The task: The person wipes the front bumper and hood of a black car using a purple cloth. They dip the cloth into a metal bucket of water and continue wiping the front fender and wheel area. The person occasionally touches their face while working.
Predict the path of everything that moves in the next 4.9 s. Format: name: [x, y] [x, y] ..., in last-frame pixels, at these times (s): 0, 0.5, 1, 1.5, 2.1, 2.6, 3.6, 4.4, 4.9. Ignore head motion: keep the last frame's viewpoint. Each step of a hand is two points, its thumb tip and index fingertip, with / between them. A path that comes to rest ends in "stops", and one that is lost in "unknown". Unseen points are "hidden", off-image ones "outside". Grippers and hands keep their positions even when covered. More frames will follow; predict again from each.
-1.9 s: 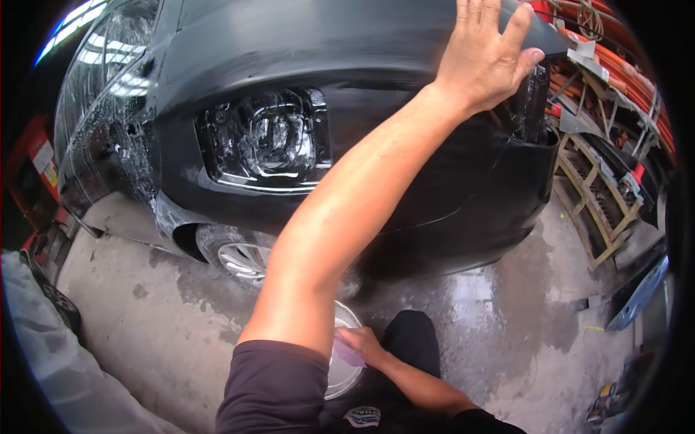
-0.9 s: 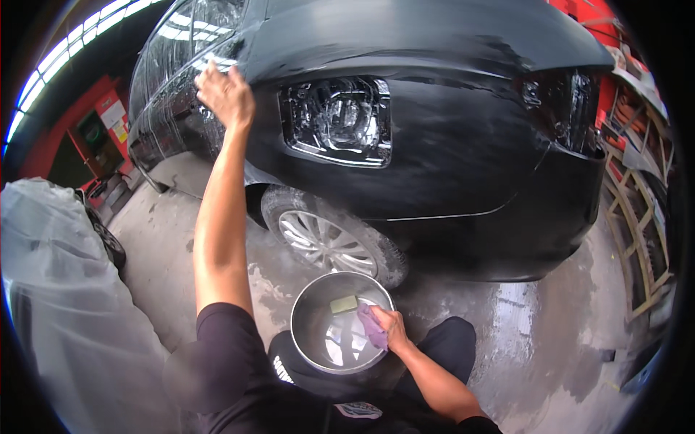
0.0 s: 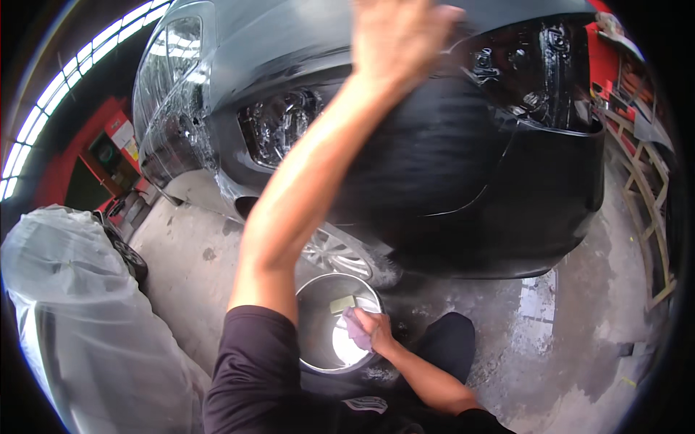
purple cloth: [357, 329] [359, 329] [361, 330] [363, 328] [366, 336] [368, 329] [380, 336] [359, 329] [363, 335]
left hand: [456, 11]/outside [470, 327]/[474, 309] [306, 295]/[309, 291] [310, 227]/[319, 252] [360, 218]/[357, 239] [322, 226]/[336, 246] [382, 283]/[384, 285] [274, 183]/[285, 212] [397, 263]/[383, 274]
right hand: [357, 320]/[355, 316] [367, 318]/[366, 307] [357, 327]/[356, 316] [359, 328]/[358, 315] [357, 325]/[353, 314] [365, 326]/[361, 313] [372, 322]/[377, 318] [354, 319]/[361, 317] [353, 320]/[361, 317]

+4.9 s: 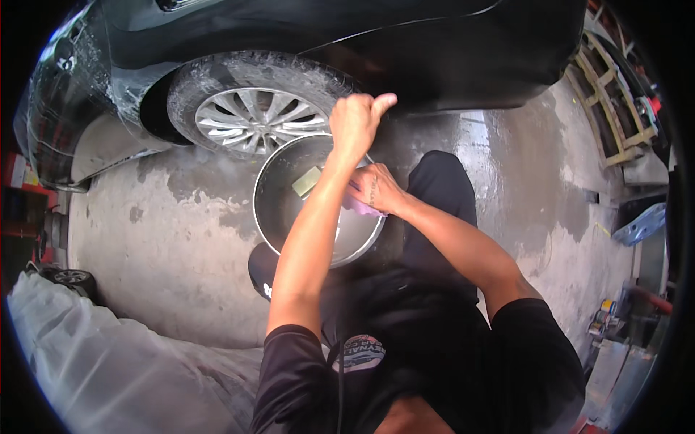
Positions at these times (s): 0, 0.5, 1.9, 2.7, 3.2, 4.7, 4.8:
purple cloth: [362, 201] [371, 176] [253, 43] [381, 64] [381, 80] [383, 99] [371, 76]
left hand: [387, 94]/[366, 115] [285, 134]/[279, 137] [264, 173]/[264, 179] stops
right hand: [343, 186]/[349, 180] [363, 160]/[359, 149] [230, 15]/[208, 5] [409, 79]/[379, 69] [406, 91]/[381, 81] [380, 99]/[386, 90] [355, 80]/[363, 68]

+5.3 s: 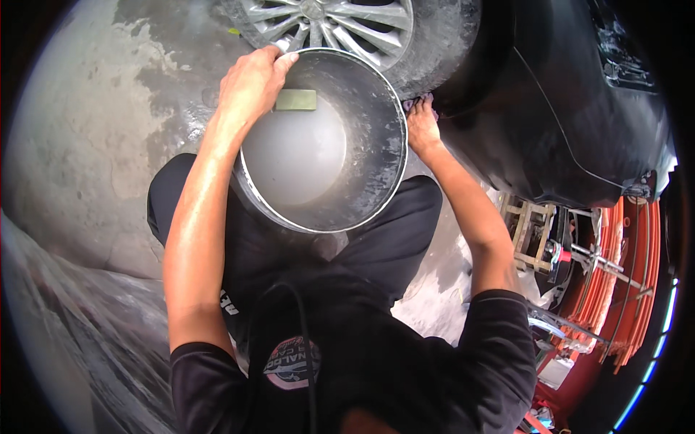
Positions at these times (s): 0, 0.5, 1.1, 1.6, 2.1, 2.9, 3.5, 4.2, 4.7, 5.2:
purple cloth: [418, 105] [445, 107] [439, 96] [408, 160] [412, 142] [371, 189] stops
left hand: [294, 54]/[279, 61] [290, 53]/[275, 60] [290, 56]/[276, 60] [292, 57]/[278, 58] [289, 58]/[274, 53] [265, 91]/[252, 69] [259, 91]/[246, 71] [245, 112]/[238, 87] [241, 111]/[235, 86] [236, 112]/[227, 85]
right hand: [408, 121]/[415, 109] [441, 102]/[463, 93] [423, 120]/[429, 114] [438, 148]/[414, 122] [448, 140]/[441, 97] [396, 172]/[379, 156] [397, 170]/[378, 153] [388, 169]/[371, 154] stops

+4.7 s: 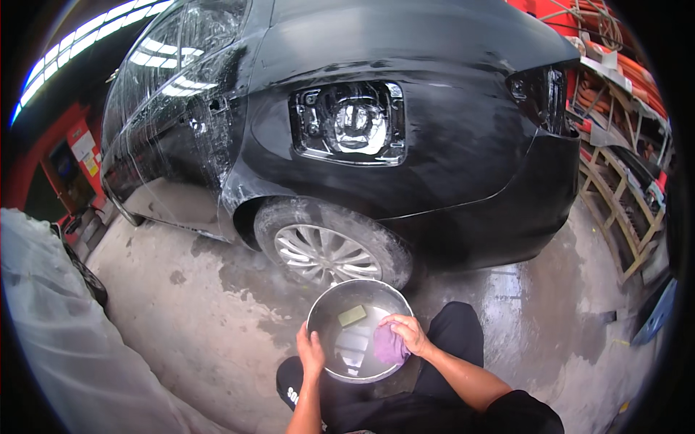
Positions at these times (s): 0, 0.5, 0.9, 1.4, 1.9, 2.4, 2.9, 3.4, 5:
purple cloth: [390, 343] [388, 342] [391, 343] [385, 343] [383, 343] [396, 347] [410, 351] [531, 392] [600, 363]
left hand: [313, 333]/[306, 322] [312, 334]/[303, 323] [320, 330]/[309, 318] [377, 231]/[371, 226] [478, 176]/[488, 142] [498, 203]/[500, 155] [361, 433]/[354, 414] outside unknown
right hand: [394, 327]/[382, 324] [392, 327]/[381, 324] [393, 327]/[381, 325] [389, 327]/[379, 324] [386, 330]/[378, 326] [381, 337]/[377, 333] [411, 327]/[405, 331] [529, 359]/[528, 361] [598, 339]/[594, 344]

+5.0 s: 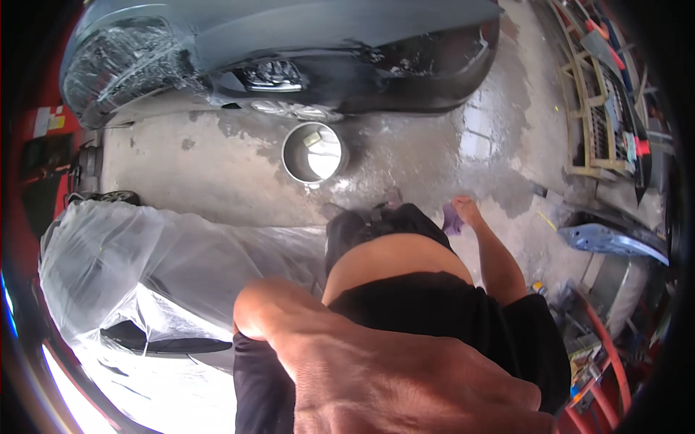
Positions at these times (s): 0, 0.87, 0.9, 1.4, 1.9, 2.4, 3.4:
purple cloth: [452, 218] [448, 210] [448, 210] [453, 211] [463, 223] [449, 176] [501, 186]
left hand: outside outside outside [398, 229]/[418, 224] [374, 158]/[379, 159] [368, 134]/[366, 137] [353, 295]/[353, 297]
right hand: [453, 201]/[453, 202] [448, 192]/[449, 194] [448, 192]/[449, 194] [457, 194]/[455, 196] [470, 206]/[467, 209] [456, 160]/[452, 161] [503, 168]/[500, 173]

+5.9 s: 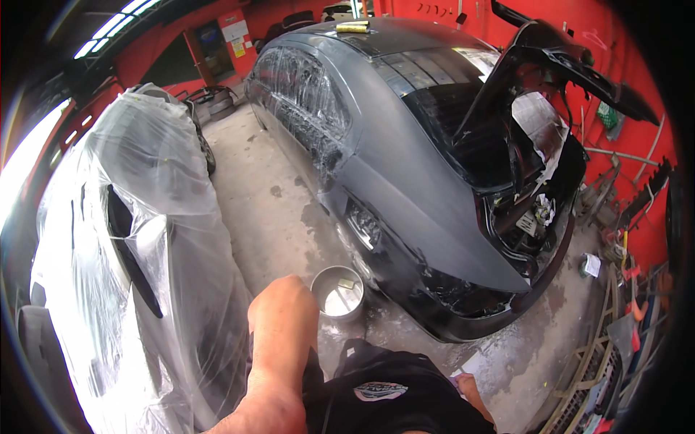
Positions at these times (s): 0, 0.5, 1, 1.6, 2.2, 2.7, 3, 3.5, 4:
purple cloth: [455, 383] [454, 380] [456, 376] hidden hidden hidden hidden [452, 387] [426, 396]

